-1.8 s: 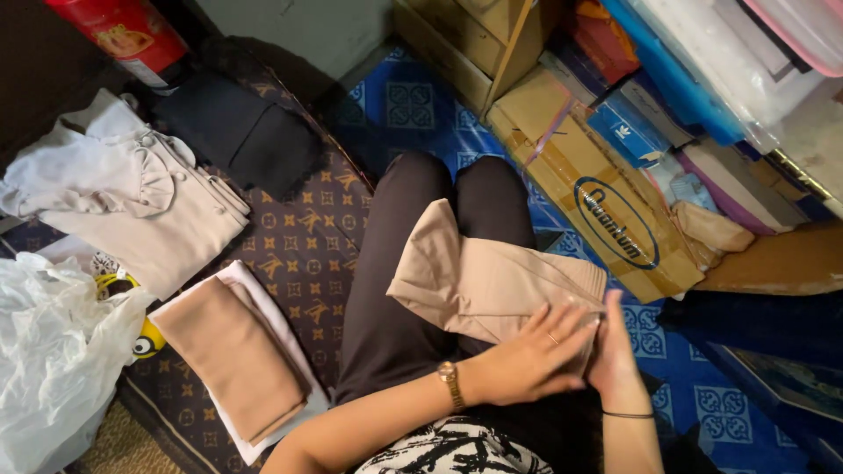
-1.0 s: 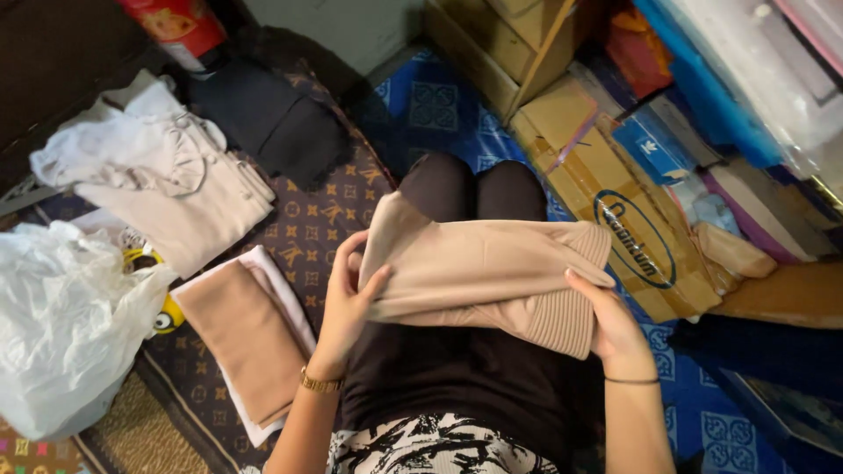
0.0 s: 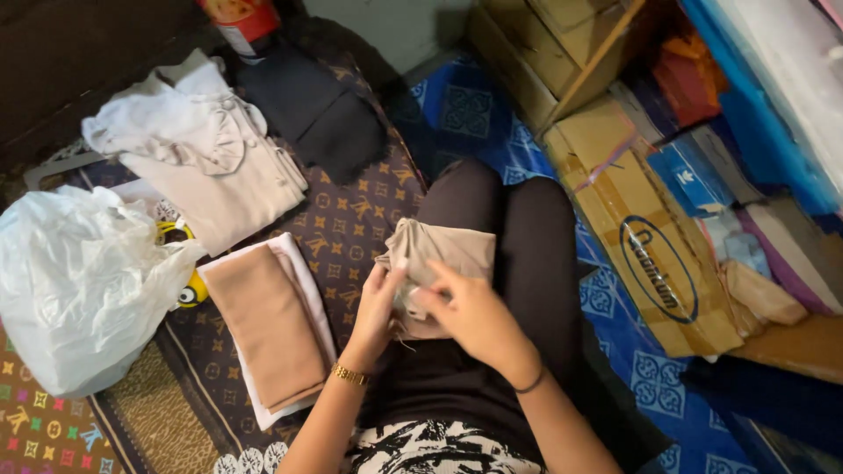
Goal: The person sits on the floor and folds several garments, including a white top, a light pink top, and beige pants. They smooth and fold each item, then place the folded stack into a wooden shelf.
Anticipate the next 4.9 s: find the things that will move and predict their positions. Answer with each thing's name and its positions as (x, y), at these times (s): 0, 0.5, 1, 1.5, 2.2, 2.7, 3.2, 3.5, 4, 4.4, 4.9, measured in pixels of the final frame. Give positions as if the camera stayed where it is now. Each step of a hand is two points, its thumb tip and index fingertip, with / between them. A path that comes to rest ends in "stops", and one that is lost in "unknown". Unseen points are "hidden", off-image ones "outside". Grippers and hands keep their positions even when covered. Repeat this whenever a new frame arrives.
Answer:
beige ribbed garment: (444, 267) (436, 276) (406, 275) (263, 336) (253, 334) (262, 329) (278, 308) (300, 239) (412, 35) outside outside
folded tan and pale pink cloth stack: (267, 327) (267, 327) (267, 327) (267, 327) (267, 327) (248, 263) (321, 377) (348, 341) (442, 164) outside outside
left hand: (400, 267)/(402, 257) (400, 277)/(387, 256) (378, 312)/(354, 256) (226, 345)/(212, 325) (242, 336)/(234, 342) (234, 324)/(259, 332) (159, 344)/(238, 305) (210, 262)/(274, 234) (361, 51)/(400, 46) outside outside
right hand: (418, 293)/(426, 266) (456, 292)/(479, 274) (429, 307)/(448, 249) (293, 311)/(300, 301) (260, 345)/(305, 304) (269, 336)/(293, 306) (315, 316)/(316, 303) (324, 255)/(327, 240) outside outside outside

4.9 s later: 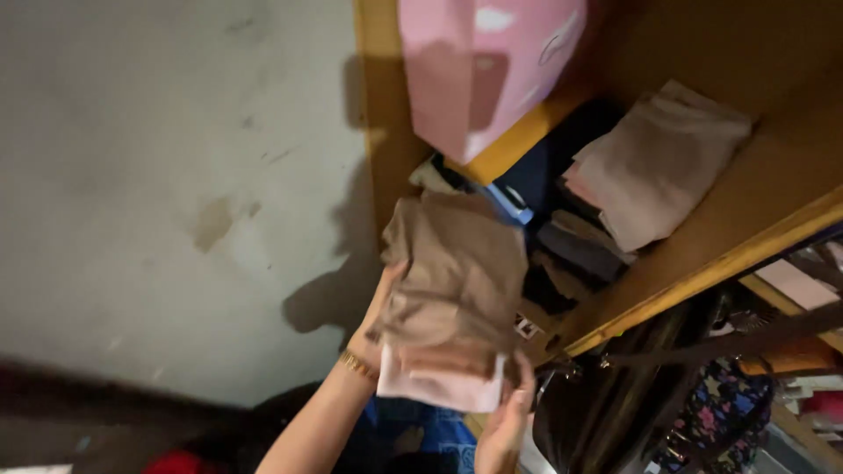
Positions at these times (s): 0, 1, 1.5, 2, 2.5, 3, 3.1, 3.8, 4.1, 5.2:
beige ribbed garment: (454, 273) (685, 133) (697, 125) (713, 145) (661, 141) hidden hidden hidden hidden hidden
folded tan and pale pink cloth stack: (441, 369) (631, 185) (663, 182) (642, 180) stops
folded black garment: outside outside outside outside outside outside outside outside outside (692, 101)
left hand: (396, 289)/(420, 257) (654, 114)/(671, 98) (653, 116)/(640, 93) (716, 115)/(699, 110) (665, 223)/(700, 175) outside outside outside outside (644, 36)/(675, 38)
right hand: (517, 377)/(517, 352) (470, 367)/(479, 348) (473, 369)/(480, 351) (456, 385)/(476, 355) (435, 399)/(448, 367) outside outside outside outside unknown

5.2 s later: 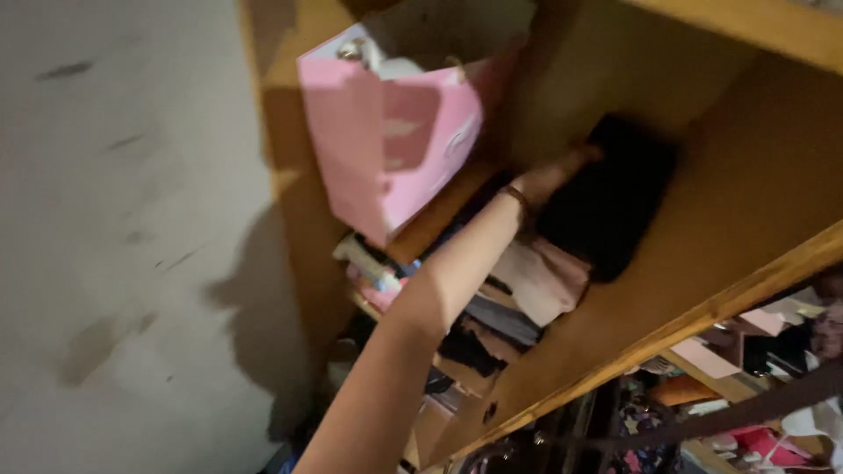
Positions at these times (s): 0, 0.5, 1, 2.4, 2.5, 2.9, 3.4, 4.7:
folded black garment: (610, 195) (611, 218) (589, 221) hidden hidden hidden hidden hidden
left hand: (560, 135)/(585, 136) (645, 166)/(645, 132) (467, 270)/(471, 246) outside outside outside outside outside

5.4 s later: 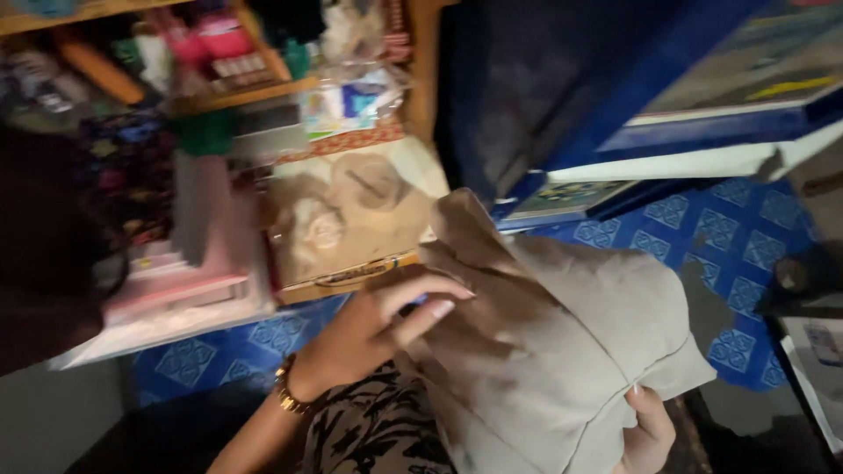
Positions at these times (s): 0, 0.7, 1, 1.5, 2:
pale ruffled buttoned blouse: (560, 349) outside outside outside outside
left hand: (444, 308)/(469, 296) outside outside outside outside
right hand: (638, 396)/(643, 434) outside outside outside outside

